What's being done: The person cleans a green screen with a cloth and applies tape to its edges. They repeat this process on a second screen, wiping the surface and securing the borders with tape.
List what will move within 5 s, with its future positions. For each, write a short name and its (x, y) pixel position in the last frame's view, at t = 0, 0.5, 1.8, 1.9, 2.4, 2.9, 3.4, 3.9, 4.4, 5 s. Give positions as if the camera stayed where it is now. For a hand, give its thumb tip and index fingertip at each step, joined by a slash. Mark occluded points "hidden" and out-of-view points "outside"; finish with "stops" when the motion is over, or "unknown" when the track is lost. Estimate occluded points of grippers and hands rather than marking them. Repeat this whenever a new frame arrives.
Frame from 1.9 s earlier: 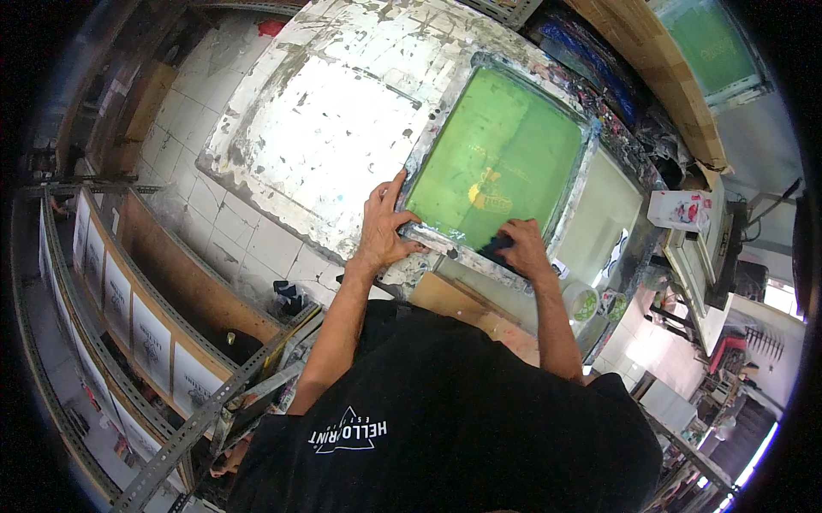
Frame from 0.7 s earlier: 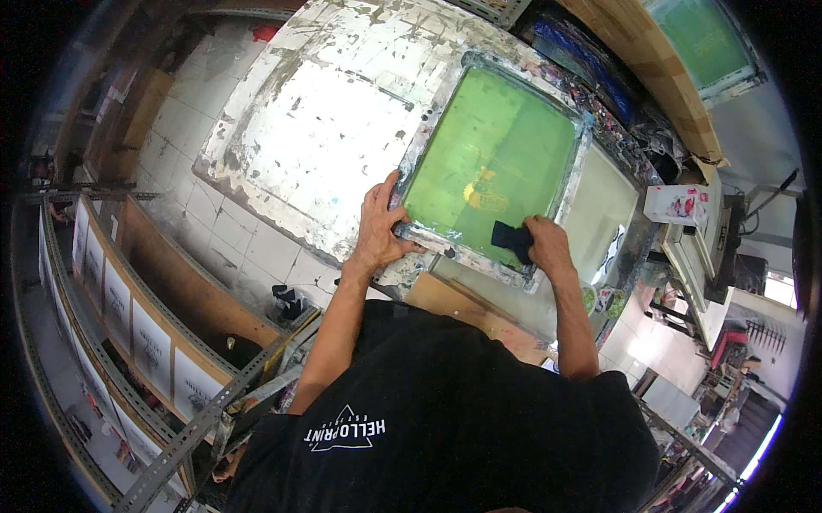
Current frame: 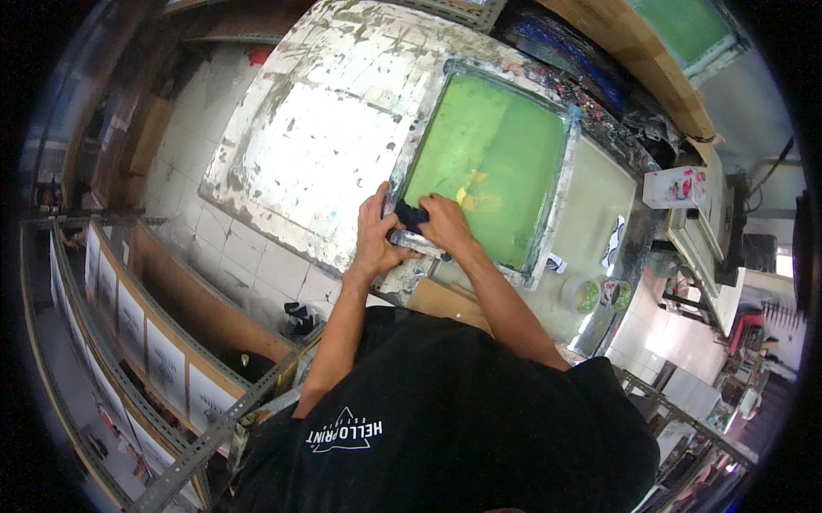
dark cloth: (411, 215) (546, 335) (577, 350) stops
roll of clear tape: (582, 295) (582, 295) (484, 267) (484, 265) (542, 289) (551, 293) (575, 307) (607, 444) (630, 301) (578, 303)
strip of clear tape: hidden hidden (444, 245) (445, 244) (465, 260) (465, 261) (455, 268) (272, 499) (246, 435) (244, 434)
left hand: (417, 253)/(401, 227) (432, 261)/(451, 243) (435, 226)/(430, 226) (430, 224)/(425, 225) (408, 229)/(399, 231) (382, 225)/(371, 227) (308, 215)/(307, 217) (83, 335)/(87, 327) (91, 337)/(98, 309) (112, 324)/(113, 289)
right hand: (429, 221)/(428, 213) (556, 333)/(566, 317) (483, 299)/(495, 263) (487, 290)/(500, 256) (537, 307)/(550, 277) (542, 287)/(548, 276) (566, 306)/(575, 295) (594, 507)/outside (616, 317)/(630, 322) (541, 300)/(569, 280)

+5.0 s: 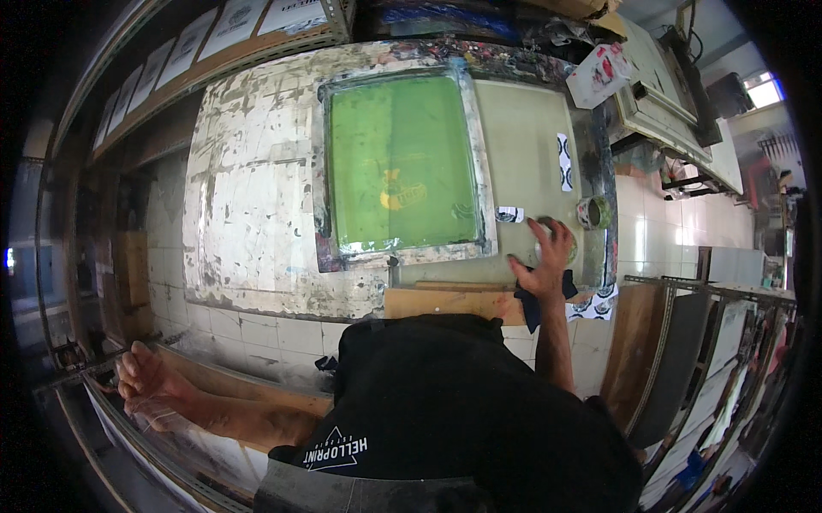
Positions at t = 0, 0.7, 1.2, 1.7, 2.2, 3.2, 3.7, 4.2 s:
strip of clear tape: (263, 477) (264, 474) (264, 476) (266, 479) (269, 475) (269, 472) (323, 398) (415, 249)
left hand: (135, 415)/(129, 391) (128, 406)/(130, 387) (136, 407)/(137, 393) (136, 413)/(139, 401) (135, 404)/(138, 392) (143, 402)/(147, 387) (162, 329)/(166, 321) (344, 253)/(338, 260)
right hand: (513, 258)/(530, 226) (480, 263)/(482, 240) (483, 261)/(484, 239) (487, 255)/(484, 233) (486, 254)/(488, 228) (486, 254)/(499, 224) (511, 409)/(519, 393) (488, 234)/(492, 233)

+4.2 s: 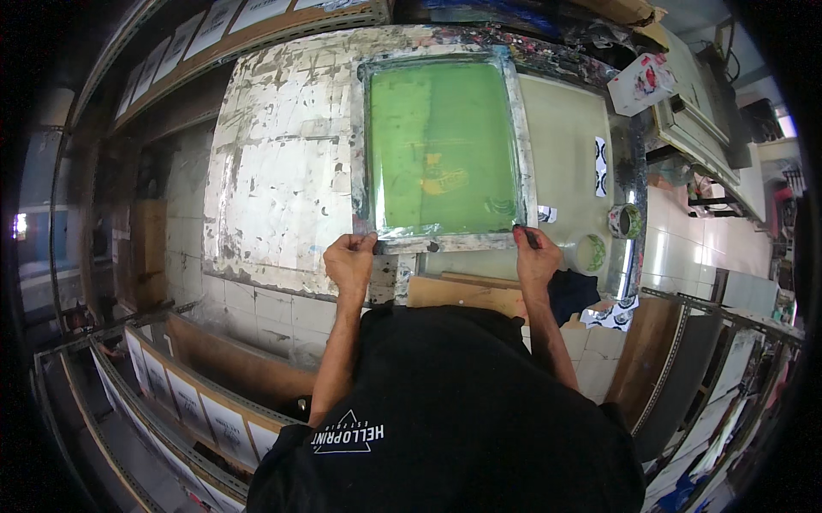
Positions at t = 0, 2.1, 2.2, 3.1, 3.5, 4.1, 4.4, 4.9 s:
dark cloth: (573, 294) (561, 283) (562, 282) (477, 252) (418, 268) (394, 276) (377, 280) (469, 272)
strip of clear tape: (444, 239) (430, 249) stops
left hand: (371, 237)/(364, 243) (374, 260)/(354, 238) (374, 260)/(353, 238) (379, 256)/(359, 233) stops
right hand: (519, 231)/(523, 230) (556, 293)/(574, 271) (557, 293)/(573, 273) (512, 247)/(512, 227) (458, 239)/(462, 230) (431, 240)/(434, 229) (409, 239)/(415, 229) (508, 240)/(513, 227)

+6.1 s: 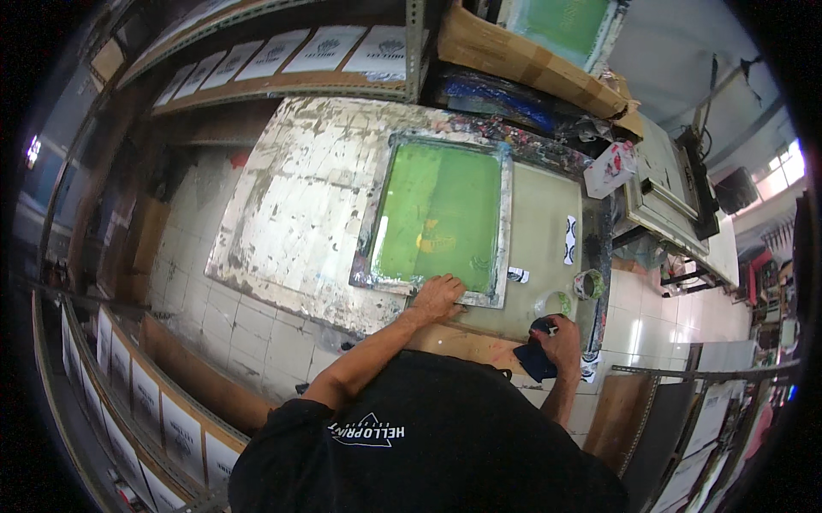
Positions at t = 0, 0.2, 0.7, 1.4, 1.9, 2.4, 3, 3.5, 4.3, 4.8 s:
green screen printing frame: (438, 215) (446, 200) (381, 196) (403, 225) stops
dark cloth: (537, 353) (536, 350) (545, 338) stops
roll of clear tape: (556, 307) (556, 307) (556, 307) (556, 307) (556, 307) (477, 256) (416, 270) (429, 267) (504, 255) (566, 324)
strip of clear tape: hidden hidden hidden hidden hidden hidden (394, 264) (384, 261) (389, 261) (226, 393)
left hand: (462, 313)/(465, 289) (477, 300)/(475, 276) (328, 273)/(326, 279) (359, 303)/(373, 309) (357, 301)/(373, 322) (368, 244)/(377, 247) (388, 263)/(386, 261) (360, 250)/(354, 255) (287, 258)/(288, 263) (104, 321)/(108, 304)
right hand: (536, 331)/(545, 321) (533, 313)/(538, 310) (464, 248)/(454, 248) (489, 291)/(502, 279) (541, 322)/(552, 313) (480, 263)/(482, 254) (421, 293)/(426, 267) (448, 284)/(447, 255) (492, 253)/(495, 245) (565, 382)/(584, 401)

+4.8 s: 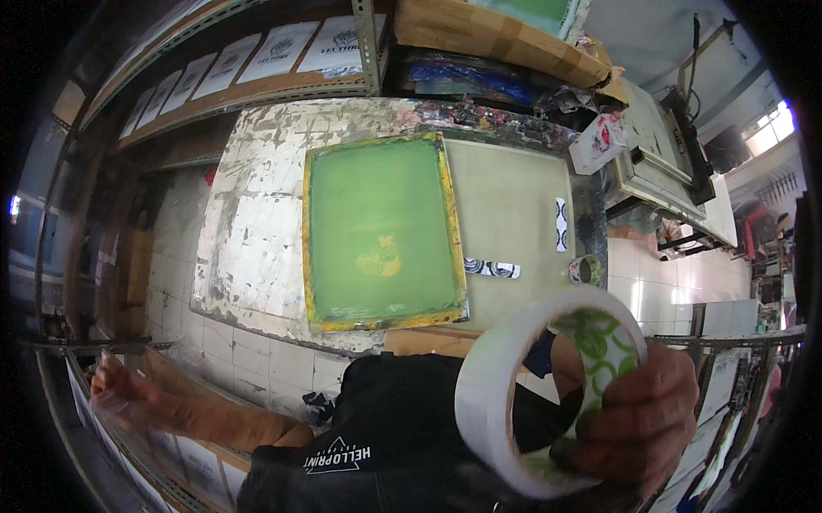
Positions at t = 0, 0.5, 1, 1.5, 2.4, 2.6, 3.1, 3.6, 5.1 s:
dark cloth: (541, 354) (541, 354) (541, 354) (541, 354) hidden hidden hidden hidden (523, 267)
roll of clear tape: (552, 390) (533, 388) (532, 285) stops
strip of clear tape: (218, 475) (241, 488) (258, 475) (233, 412) (370, 153) stops
left hand: (103, 399)/(102, 382) (103, 412)/(100, 395) (108, 412)/(105, 394) (97, 362)/(100, 347) (305, 167)/(300, 175) (307, 165)/(301, 172) (335, 163)/(321, 141) (322, 175)/(316, 159) (314, 245)/(295, 235)
right hand: (547, 459)/(570, 473) (543, 405)/(571, 418) (514, 293)/(529, 274) (464, 421)/(465, 376) (440, 143)/(447, 148) (438, 144)/(447, 149) (401, 146)/(414, 121) (410, 165)/(434, 139) (526, 274)/(529, 259)

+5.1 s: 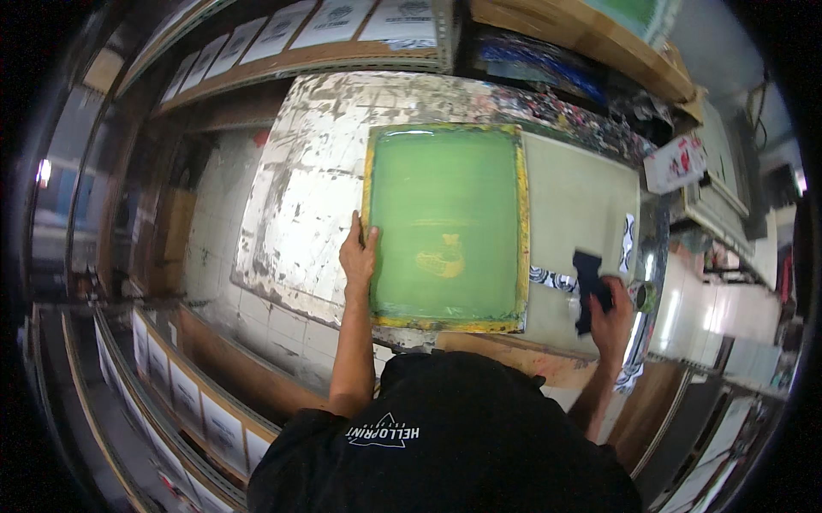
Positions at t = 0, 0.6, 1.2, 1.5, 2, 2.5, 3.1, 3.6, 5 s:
green screen printing frame: (446, 226) (446, 226) (446, 226) (446, 226) (446, 226) (446, 226) (446, 223) (408, 228) (337, 201)
dark cloth: (590, 289) (402, 170) (439, 135) (474, 137) (413, 137) (583, 192) (602, 257) stops
strip of clear tape: (444, 131) (444, 131) (444, 131) (444, 131) (444, 131) (444, 131) (444, 131) (408, 134) (299, 136)
left hand: (375, 228)/(354, 214) (376, 228)/(361, 218) (378, 226)/(365, 220) (378, 225)/(365, 220) (375, 232)/(362, 224) (366, 223)/(360, 217) (369, 290)/(360, 274) (323, 288)/(319, 277) (319, 290)/(296, 283)
right hand: (592, 298)/(599, 284) (412, 182)/(412, 171) (450, 146)/(453, 132) (474, 146)/(474, 130) (423, 150)/(415, 140) (587, 203)/(592, 192) (527, 287)/(529, 294) (492, 280)/(500, 291) (436, 222)/(437, 200)

